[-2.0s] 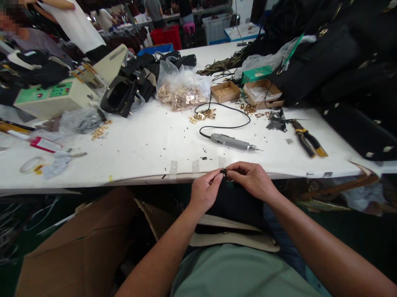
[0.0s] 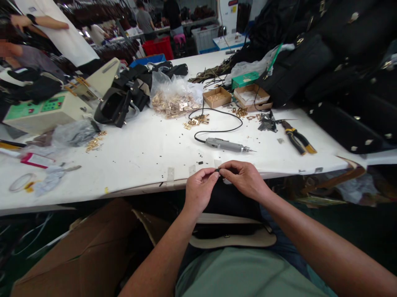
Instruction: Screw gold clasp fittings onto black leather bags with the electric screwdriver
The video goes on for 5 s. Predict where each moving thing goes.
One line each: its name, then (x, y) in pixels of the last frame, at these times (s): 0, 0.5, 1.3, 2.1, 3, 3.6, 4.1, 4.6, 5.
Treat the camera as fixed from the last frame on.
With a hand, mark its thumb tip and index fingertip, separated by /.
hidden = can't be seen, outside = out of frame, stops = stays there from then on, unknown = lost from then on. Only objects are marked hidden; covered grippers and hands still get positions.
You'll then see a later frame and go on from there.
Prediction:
black leather bag with beige trim: (230, 213) (231, 214) (225, 200) stops
gold clasp frame: (218, 171) (221, 173) (217, 161) stops
left hand: (219, 173)/(217, 171) (221, 173)/(221, 173) (215, 164)/(216, 161) (219, 171)/(221, 172) stops
right hand: (221, 171)/(218, 173) (224, 171)/(221, 175) (220, 161)/(217, 161) (221, 162)/(217, 162) (223, 165)/(217, 158) (221, 165)/(216, 158) (223, 165)/(216, 158) (221, 160)/(219, 160) (221, 160)/(220, 160)

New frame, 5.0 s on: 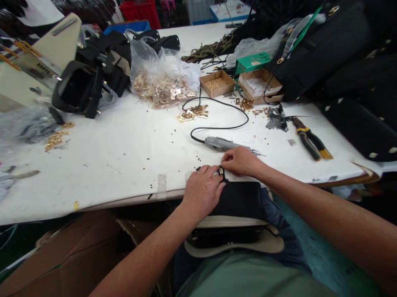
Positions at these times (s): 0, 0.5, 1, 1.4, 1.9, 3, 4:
black leather bag with beige trim: (232, 216) (232, 217) (232, 216) (232, 216) (233, 217) (234, 189) (233, 219)
gold clasp cover plate: hidden hidden hidden hidden hidden (266, 104) (221, 169)
left hand: (222, 183)/(223, 180) (223, 184)/(222, 181) (223, 183)/(222, 181) (223, 183)/(221, 181) (221, 182)/(223, 179) (213, 183)/(219, 176) (221, 183)/(222, 175)
right hand: (225, 166)/(223, 167) (222, 166)/(222, 167) (224, 167)/(222, 166) (224, 167)/(221, 166) (223, 166)/(221, 166) (266, 111)/(262, 109) (223, 167)/(221, 168)

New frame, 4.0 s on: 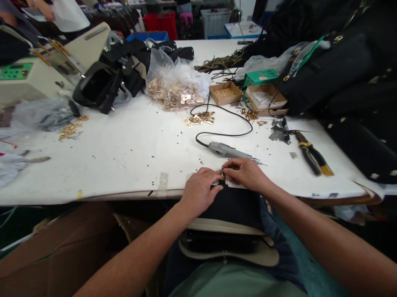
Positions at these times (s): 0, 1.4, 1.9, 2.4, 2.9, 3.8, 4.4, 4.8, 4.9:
black leather bag with beige trim: (230, 224) (228, 221) (230, 222) (233, 216) (236, 214) (236, 213) (233, 227) stops
gray electric screwdriver: (232, 153) (232, 153) (232, 153) (231, 151) (305, 117) (291, 114) (266, 143) (257, 145) (257, 145)
left hand: (221, 187)/(223, 179) (220, 187)/(224, 180) (219, 188)/(225, 180) (222, 190)/(226, 178) (223, 189)/(226, 178) (223, 188)/(226, 178) (229, 190)/(226, 179) (228, 188)/(225, 181) (228, 188)/(225, 181)
right hand: (225, 171)/(222, 173) (223, 172)/(221, 174) (223, 170)/(221, 171) (235, 156)/(233, 148) (287, 115)/(287, 122) (274, 110)/(275, 118) (251, 138)/(251, 149) (240, 141)/(242, 153) (239, 141)/(241, 153)

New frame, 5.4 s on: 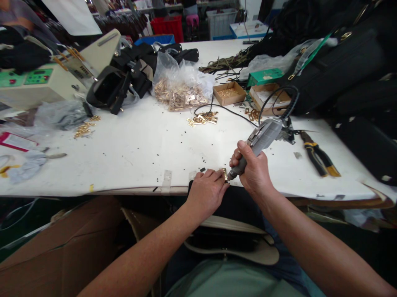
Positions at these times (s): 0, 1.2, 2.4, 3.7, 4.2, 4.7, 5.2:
black leather bag with beige trim: (232, 223) (232, 223) (233, 223) (237, 210) (231, 220) stops
gray electric screwdriver: (257, 146) (253, 135) (227, 140) (298, 112) (270, 132) (252, 143) (252, 143)
right hand: (239, 141)/(241, 151) (232, 133)/(235, 142) (210, 144)/(219, 153) (286, 104)/(283, 116) (262, 122)/(257, 134) (240, 136)/(239, 147) (241, 136)/(239, 148)

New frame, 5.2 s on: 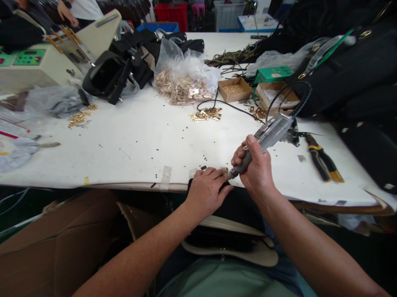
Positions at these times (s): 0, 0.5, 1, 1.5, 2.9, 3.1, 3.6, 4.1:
gray electric screwdriver: (261, 144) (262, 144) (262, 144) (262, 144) (262, 140) (258, 140) (243, 144) (229, 147)
left hand: (232, 188)/(230, 177) (229, 184)/(230, 178) (230, 185)/(230, 178) (231, 187)/(231, 177) (229, 191)/(229, 182) (228, 192)/(230, 181) (228, 192)/(230, 181) (227, 192)/(228, 184)
right hand: (250, 136)/(246, 148) (251, 136)/(248, 149) (252, 137)/(248, 149) (251, 137)/(247, 150) (248, 134)/(247, 146) (242, 137)/(242, 148) (223, 150)/(227, 161) (212, 158)/(220, 166)

